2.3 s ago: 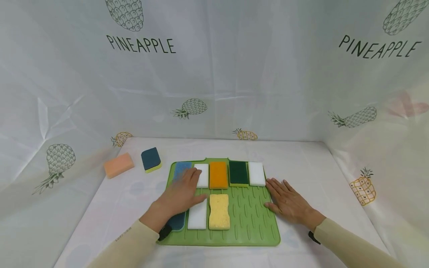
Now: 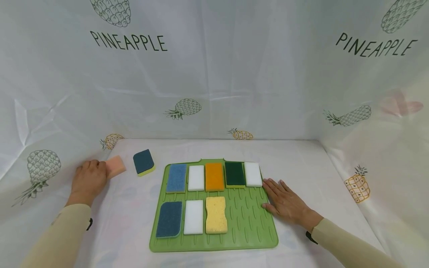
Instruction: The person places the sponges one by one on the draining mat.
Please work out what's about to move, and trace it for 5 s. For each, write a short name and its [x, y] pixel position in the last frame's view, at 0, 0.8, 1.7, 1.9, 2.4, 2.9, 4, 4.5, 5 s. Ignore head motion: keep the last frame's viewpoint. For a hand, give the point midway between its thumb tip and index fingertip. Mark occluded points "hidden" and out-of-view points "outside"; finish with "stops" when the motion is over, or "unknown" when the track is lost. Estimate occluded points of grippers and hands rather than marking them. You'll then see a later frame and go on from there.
peach pink sponge: [113, 167] [114, 168] [118, 170] [116, 171] [114, 174] [113, 173] [129, 159] [170, 165] [226, 197]
left hand: [99, 173] [102, 174] [110, 169] [110, 170] [106, 171] [104, 175] [122, 161] [167, 168] [227, 199]

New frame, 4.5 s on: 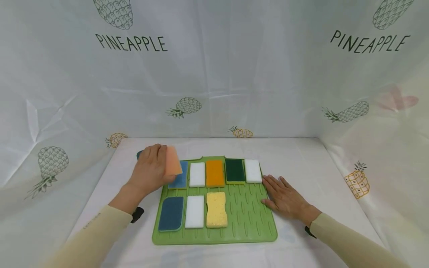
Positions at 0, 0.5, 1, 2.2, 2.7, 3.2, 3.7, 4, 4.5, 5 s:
peach pink sponge: [172, 162] [226, 192] [241, 204] [241, 207] stops
left hand: [169, 164] [226, 194] [243, 205] [242, 210] [241, 205] [170, 154] [142, 158] [141, 159] [141, 159] [144, 161]

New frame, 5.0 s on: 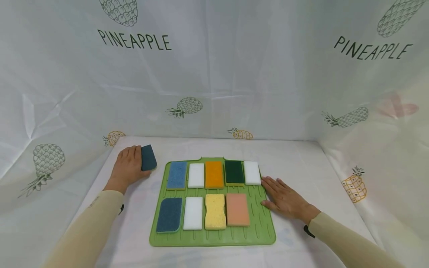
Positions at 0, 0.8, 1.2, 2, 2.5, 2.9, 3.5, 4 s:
dark blue and yellow scouring sponge: [147, 158] [149, 155] [152, 154] [187, 154] [238, 183] [268, 206] [265, 208] [265, 211]
left hand: [142, 161] [144, 158] [146, 157] [183, 157] [235, 185] [266, 206] [263, 210] [263, 212]

